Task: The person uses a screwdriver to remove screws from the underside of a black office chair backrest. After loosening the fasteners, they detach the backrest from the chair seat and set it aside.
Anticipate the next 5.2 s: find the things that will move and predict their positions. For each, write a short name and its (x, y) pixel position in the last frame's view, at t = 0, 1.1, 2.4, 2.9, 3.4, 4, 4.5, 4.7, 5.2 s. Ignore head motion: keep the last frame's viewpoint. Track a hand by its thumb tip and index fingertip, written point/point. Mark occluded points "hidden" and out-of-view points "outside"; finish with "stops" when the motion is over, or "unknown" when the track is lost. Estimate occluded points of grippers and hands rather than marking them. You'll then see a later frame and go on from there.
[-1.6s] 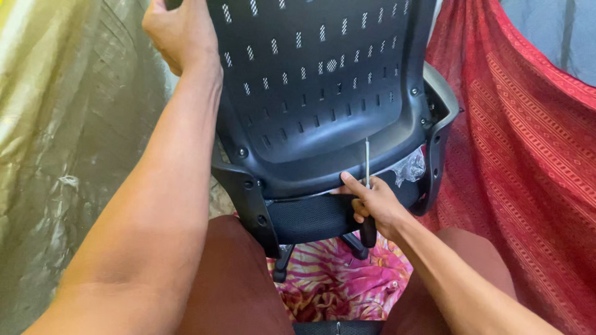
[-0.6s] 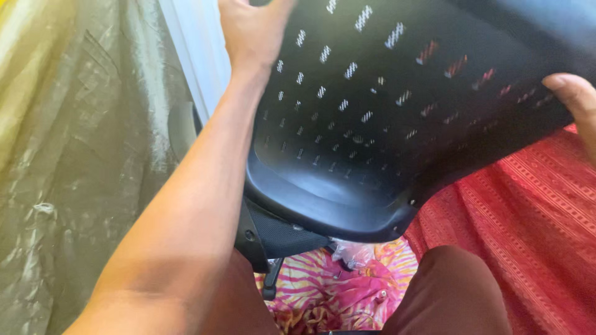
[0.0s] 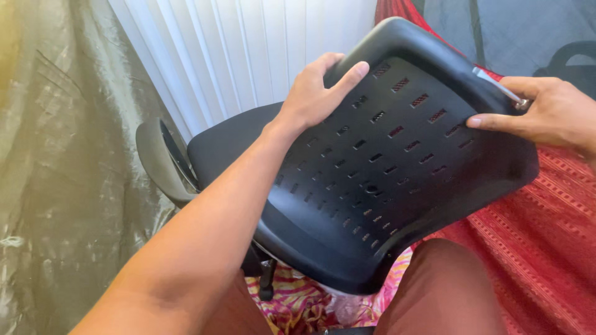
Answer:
black perforated chair backrest: (391, 154) (415, 220) (400, 188) (389, 223) (394, 225) (379, 245) (373, 258) stops
black-handled screwdriver: (512, 98) (455, 182) (461, 182) (472, 240) (477, 274) (412, 223) (394, 177) (388, 115) (379, 126)
black office chair seat with armrests: (233, 149) (275, 150) (269, 145) (269, 146) (268, 145) (270, 146) (268, 146) (269, 146) (273, 150)
left hand: (365, 62)/(350, 59) (242, 169)/(230, 177) (214, 162)/(201, 169) (213, 163)/(201, 169) (210, 162)/(199, 170) (211, 160)/(200, 169) (211, 158)/(201, 168) (219, 160)/(207, 170) (244, 183)/(226, 179)
right hand: (473, 121)/(477, 95) (447, 207)/(448, 187) (433, 181)/(447, 189) (450, 230)/(460, 244) (467, 268)/(470, 272) (404, 228)/(403, 232) (385, 157)/(380, 167) (385, 86)/(375, 108) (356, 114)/(374, 113)

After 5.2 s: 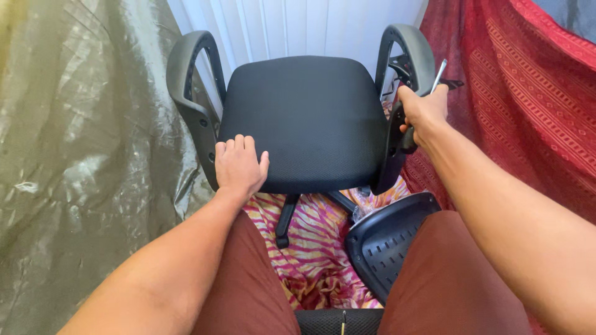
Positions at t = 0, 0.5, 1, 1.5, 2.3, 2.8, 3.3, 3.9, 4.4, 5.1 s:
black-handled screwdriver: (425, 107) (438, 134) (425, 183) (416, 199) (389, 220) (391, 191) (369, 165) (394, 129) (403, 115) (418, 123)
black office chair seat with armrests: (303, 121) (306, 138) (305, 138) (300, 141) (296, 139) (278, 136) (256, 112) (264, 100) (266, 99) (269, 107)
wheeled chair base with metal mounting plate: (402, 70) (402, 70) (402, 70) (402, 70) (402, 70) (402, 70) (402, 70) (402, 70) (388, 91) (402, 103)
left hand: (268, 153)/(250, 147) (268, 172)/(247, 162) (279, 176)/(244, 156) (348, 210)/(324, 170) (368, 193)/(334, 177) (294, 198)/(258, 157) (265, 174)/(243, 156) (230, 147)/(208, 135) (220, 149)/(198, 140) (212, 149)/(188, 145)
right hand: (399, 91)/(421, 92) (406, 118)/(431, 130) (418, 150)/(405, 172) (404, 163)/(399, 185) (385, 206)/(380, 214) (382, 187)/(379, 191) (361, 154)/(365, 156) (382, 119)/(379, 125) (402, 99)/(396, 107) (410, 122)/(407, 120)

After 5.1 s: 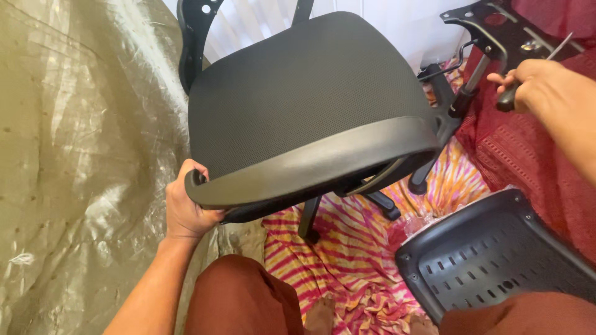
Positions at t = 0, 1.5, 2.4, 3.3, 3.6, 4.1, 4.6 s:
black-handled screwdriver: (531, 76) (426, 153) (469, 138) (432, 148) (427, 146) (442, 142) (419, 156)
black office chair seat with armrests: (307, 107) (263, 130) (259, 140) (241, 146) (236, 150) (245, 141) (247, 142)
wheeled chair base with metal mounting plate: (503, 47) (428, 128) (418, 135) (397, 138) (393, 137) (406, 134) (391, 139)
left hand: (235, 190)/(203, 181) (214, 197)/(227, 189) (194, 195)/(226, 184) (192, 196)/(230, 191) (191, 197)/(234, 193) (197, 190)/(238, 187) (201, 188)/(241, 186)
right hand: (516, 77)/(510, 74) (410, 151)/(405, 153) (447, 125)/(448, 134) (417, 135)/(411, 141) (416, 136)/(411, 138) (428, 134)/(420, 137) (407, 145)/(401, 146)

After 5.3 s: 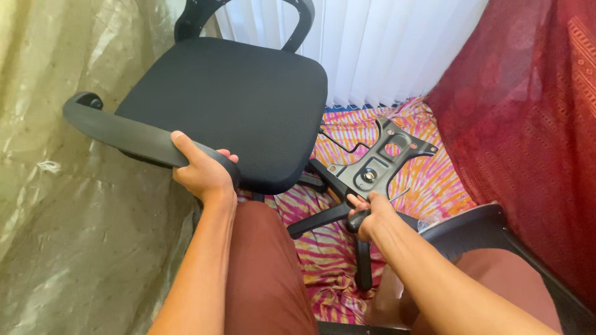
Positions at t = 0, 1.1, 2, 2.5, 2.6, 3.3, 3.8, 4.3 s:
black-handled screwdriver: (374, 211) (210, 67) (196, 158) (207, 192) (214, 193) (287, 138) (356, 106) (450, 115)
black office chair seat with armrests: (228, 107) (212, 121) (209, 121) (215, 137) (218, 137) (223, 117) (266, 113) (315, 117)
wheeled chair base with metal mounting plate: (369, 179) (357, 188) stops
left hand: (172, 130)/(203, 141) (233, 137)/(241, 141) (150, 195)/(165, 216) (149, 203)/(172, 200) (147, 205)/(172, 204) (148, 145)/(162, 138) (196, 106)/(206, 103) (254, 65)/(246, 63)
right hand: (373, 192)/(358, 195) (206, 98)/(233, 106) (192, 184)/(215, 158) (210, 213)/(227, 190) (214, 214)/(231, 192) (275, 150)/(282, 122) (340, 111)/(356, 87) (418, 107)/(438, 100)

